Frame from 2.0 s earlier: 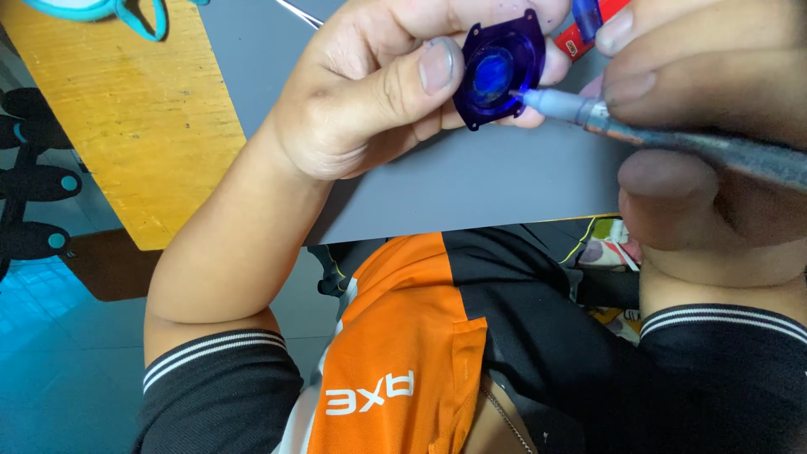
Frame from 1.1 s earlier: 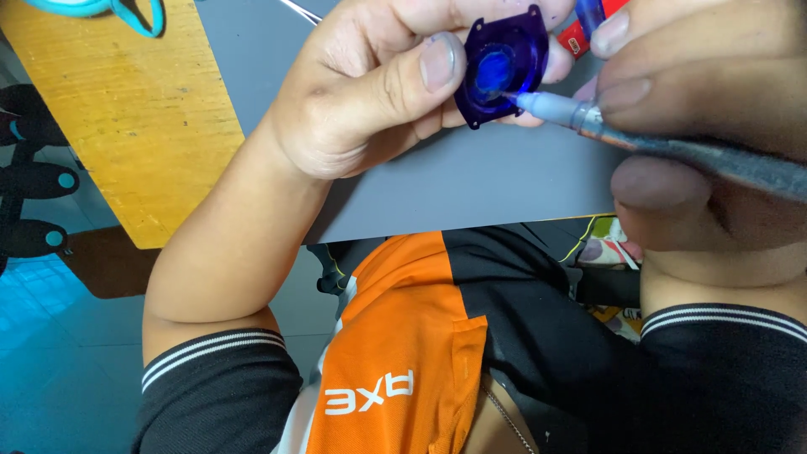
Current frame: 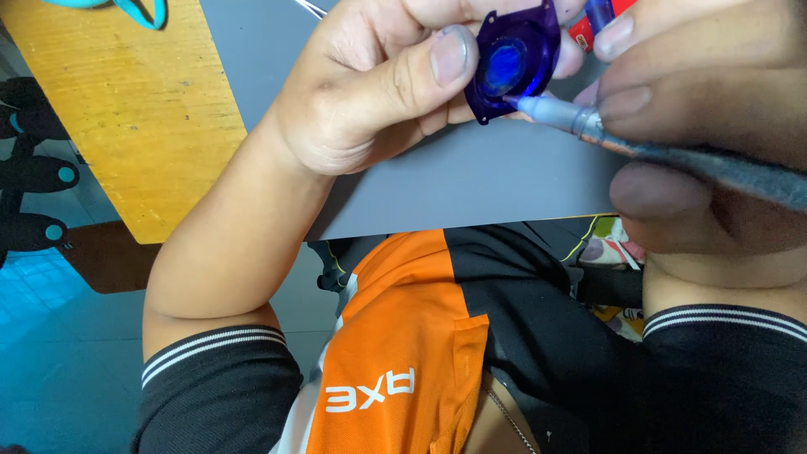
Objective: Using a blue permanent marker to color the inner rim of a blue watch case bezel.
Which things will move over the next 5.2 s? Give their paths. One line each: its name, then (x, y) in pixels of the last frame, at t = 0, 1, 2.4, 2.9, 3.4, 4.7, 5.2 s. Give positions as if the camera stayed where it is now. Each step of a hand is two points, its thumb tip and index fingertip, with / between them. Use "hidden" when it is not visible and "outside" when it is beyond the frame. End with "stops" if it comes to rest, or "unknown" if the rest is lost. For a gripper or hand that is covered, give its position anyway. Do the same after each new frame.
dark blue watch case: (512, 61) (519, 64) (522, 87) (519, 84) (523, 85) (512, 76) (511, 78)
blue permanent marker: hidden (665, 163) (669, 131) (676, 118) (705, 122) outside outside
left hand: (460, 62)/(547, 38) (463, 64)/(554, 27) (482, 82)/(564, 32) (477, 82)/(558, 27) (482, 82)/(570, 29) (465, 65)/(565, 13) (460, 63)/(564, 13)

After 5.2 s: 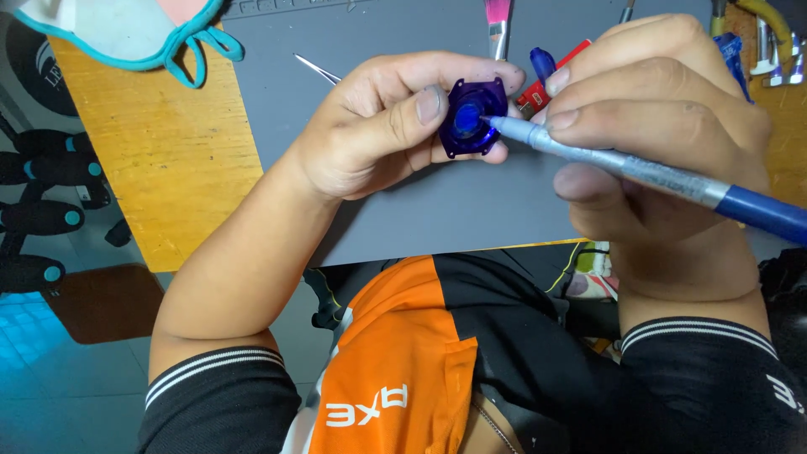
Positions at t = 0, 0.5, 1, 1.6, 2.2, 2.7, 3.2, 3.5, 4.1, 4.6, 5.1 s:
blue permanent marker: (649, 173) (636, 174) (634, 165) (629, 165) (622, 175) (612, 186) (610, 186) (607, 186) (611, 178) (609, 183) (600, 192)
left hand: (437, 107)/(509, 77) (438, 110)/(509, 81) (438, 114)/(504, 78) (441, 115)/(509, 80) (448, 121)/(513, 91) (452, 114)/(515, 83) (455, 119)/(518, 87) (454, 117)/(515, 85) (449, 120)/(514, 87) (431, 119)/(508, 86) (431, 115)/(502, 83)
right hand: (556, 189)/(553, 135) (551, 188)/(548, 132) (564, 176)/(560, 120) (559, 173)/(561, 117) (546, 195)/(549, 126) (537, 211)/(532, 149) (542, 200)/(543, 133) (539, 198)/(539, 133) (571, 186)/(567, 129) (568, 220)/(561, 155) (528, 210)/(529, 147)

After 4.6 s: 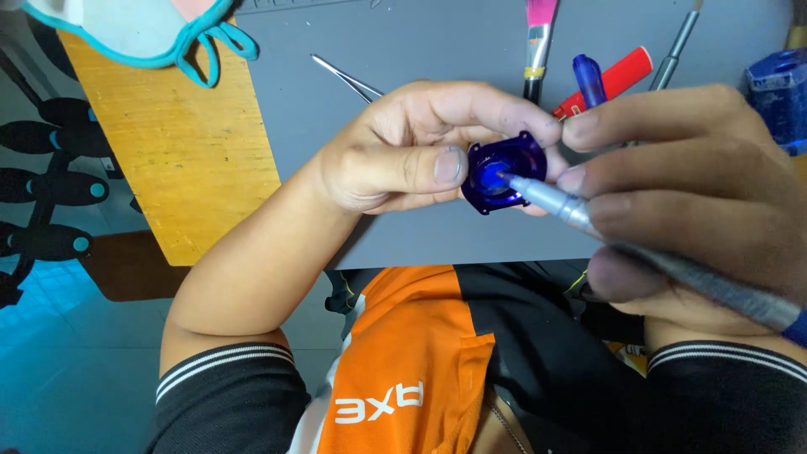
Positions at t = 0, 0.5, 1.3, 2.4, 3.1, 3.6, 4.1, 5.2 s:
dark blue watch case: (504, 172) (504, 163) (501, 162) stops
blue permanent marker: (656, 259) (645, 277) (650, 260) (643, 244) (639, 258) (639, 253) (640, 236) (642, 228)
left hand: (457, 170)/(548, 128) (457, 166)/(541, 125) (459, 166)/(540, 122) (462, 157)/(542, 115) stops
right hand: (602, 289)/(602, 217) (557, 276)/(567, 212) (576, 271)/(587, 207) (572, 268)/(587, 203) (578, 266)/(582, 211) (584, 262)/(592, 212) (608, 271)/(605, 206) (623, 272)/(620, 207)

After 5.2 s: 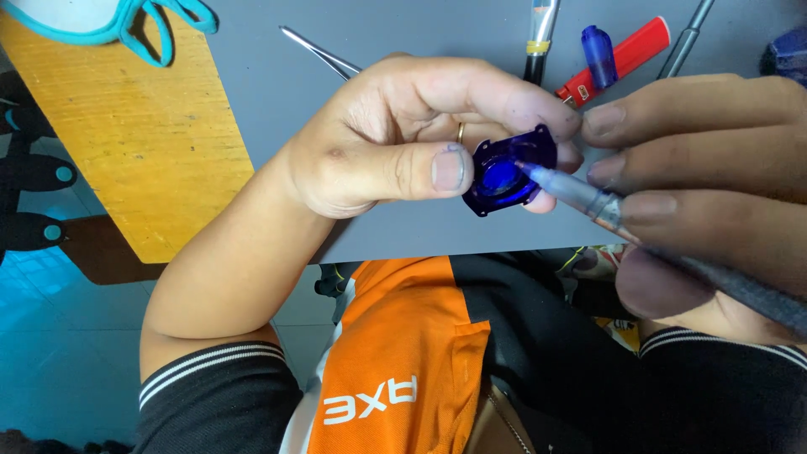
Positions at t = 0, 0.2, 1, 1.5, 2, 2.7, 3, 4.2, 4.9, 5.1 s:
blue permanent marker: (666, 250) (666, 248) (655, 270) (647, 279) (642, 280) (647, 279) (649, 269) (652, 258) (655, 254) (656, 253)
left hand: (465, 175)/(555, 121) (463, 173)/(555, 117) (460, 171)/(554, 112) (460, 171)/(553, 110) (464, 172)/(550, 110) (463, 170)/(554, 109) (464, 169)/(555, 102) (462, 164)/(540, 104) (461, 164)/(547, 102) (461, 164)/(547, 104)
right hand: (640, 298)/(641, 226) (634, 299)/(642, 227) (626, 314)/(619, 229) (602, 316)/(608, 235) (602, 335)/(609, 243) (589, 327)/(600, 239) (597, 305)/(609, 236) (620, 328)/(614, 240) (644, 309)/(645, 234) (642, 303)/(642, 233)

